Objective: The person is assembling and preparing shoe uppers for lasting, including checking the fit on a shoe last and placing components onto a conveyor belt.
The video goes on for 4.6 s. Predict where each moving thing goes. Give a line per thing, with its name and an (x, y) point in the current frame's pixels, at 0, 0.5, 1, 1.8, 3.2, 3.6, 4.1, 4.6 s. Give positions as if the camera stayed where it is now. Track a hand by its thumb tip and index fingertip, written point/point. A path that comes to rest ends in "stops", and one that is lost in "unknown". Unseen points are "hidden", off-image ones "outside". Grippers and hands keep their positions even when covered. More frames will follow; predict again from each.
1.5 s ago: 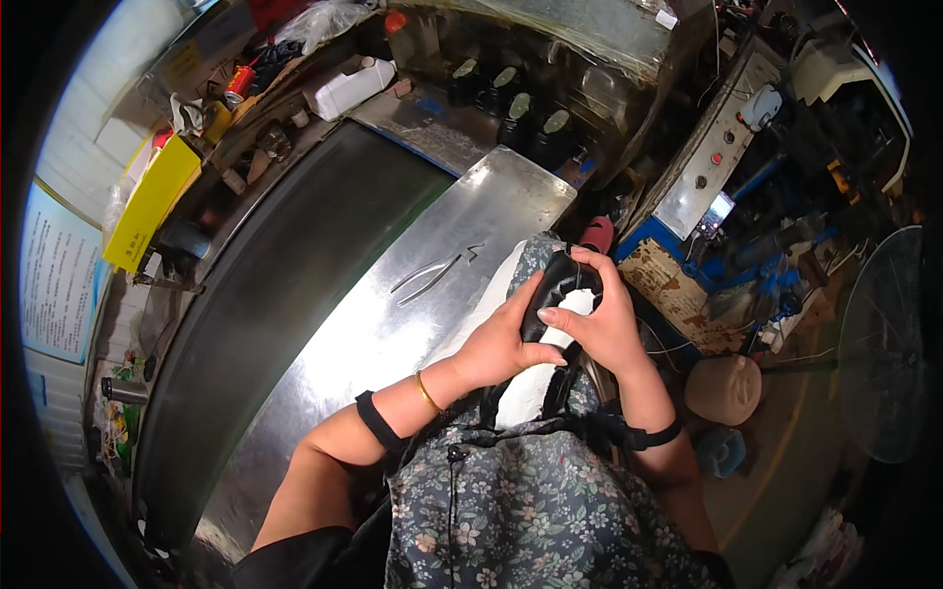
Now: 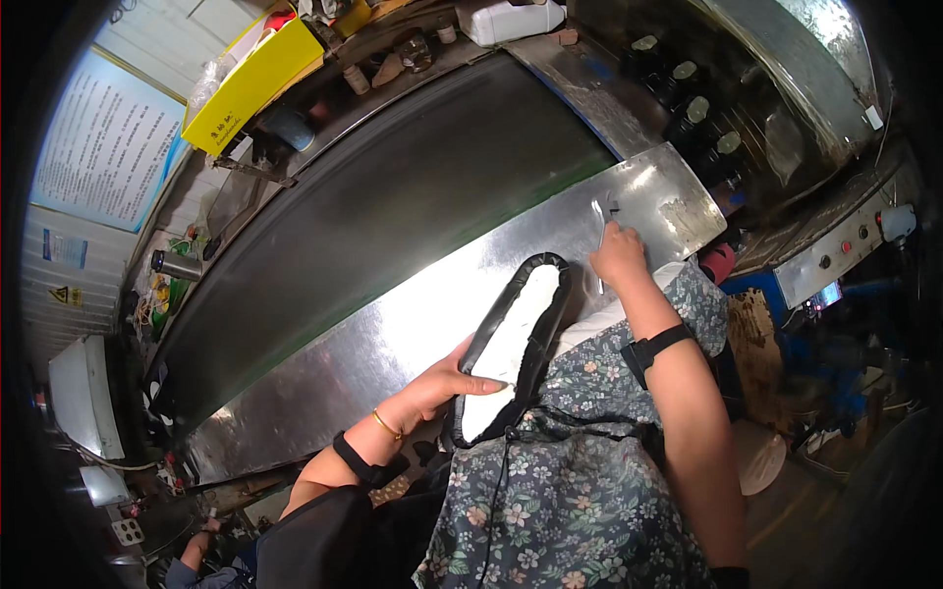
metal lasting pliers: (606, 236) (623, 148) (554, 327) (606, 236) (596, 253) stops
left hand: (499, 389)/(497, 341) (505, 404)/(508, 330) (505, 400)/(509, 332) (498, 405)/(490, 318) (593, 286)/(597, 257) (593, 263)/(598, 228) (632, 443)/(684, 431) (655, 464)/(700, 425)
right hand: (595, 249)/(612, 230) (650, 214)/(630, 205) (562, 361)/(583, 352) (600, 239)/(615, 236) (728, 209)/(733, 192) (704, 344)/(705, 333) (598, 467)/(588, 417) (650, 507)/(639, 460)

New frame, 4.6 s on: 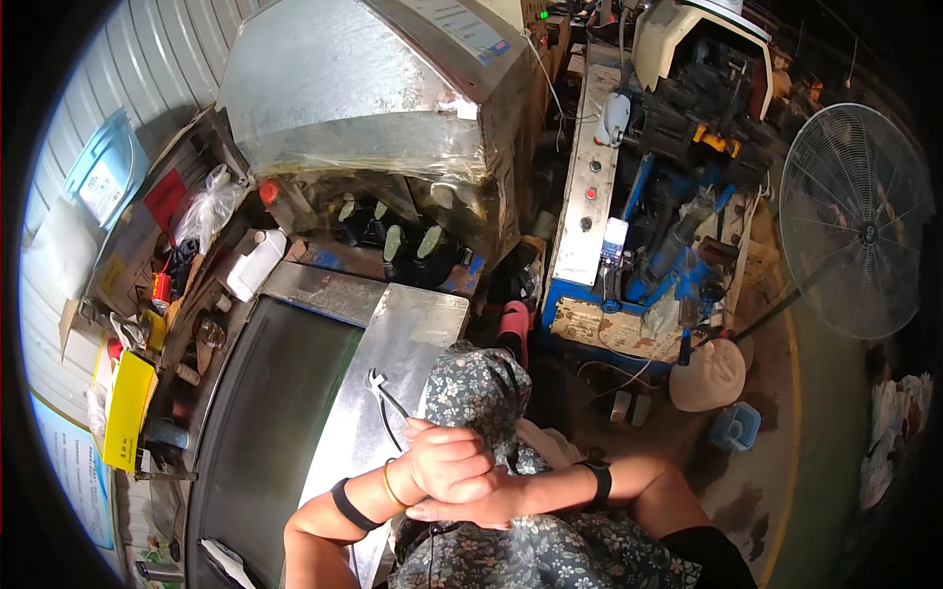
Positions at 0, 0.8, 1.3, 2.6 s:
left hand: (488, 513)/(502, 464) (501, 483)/(518, 455) (472, 486)/(496, 456) (313, 512)/(271, 485)
right hand: (538, 537)/(515, 511) (469, 533)/(459, 515) (459, 517)/(463, 504) (450, 456)/(444, 454)

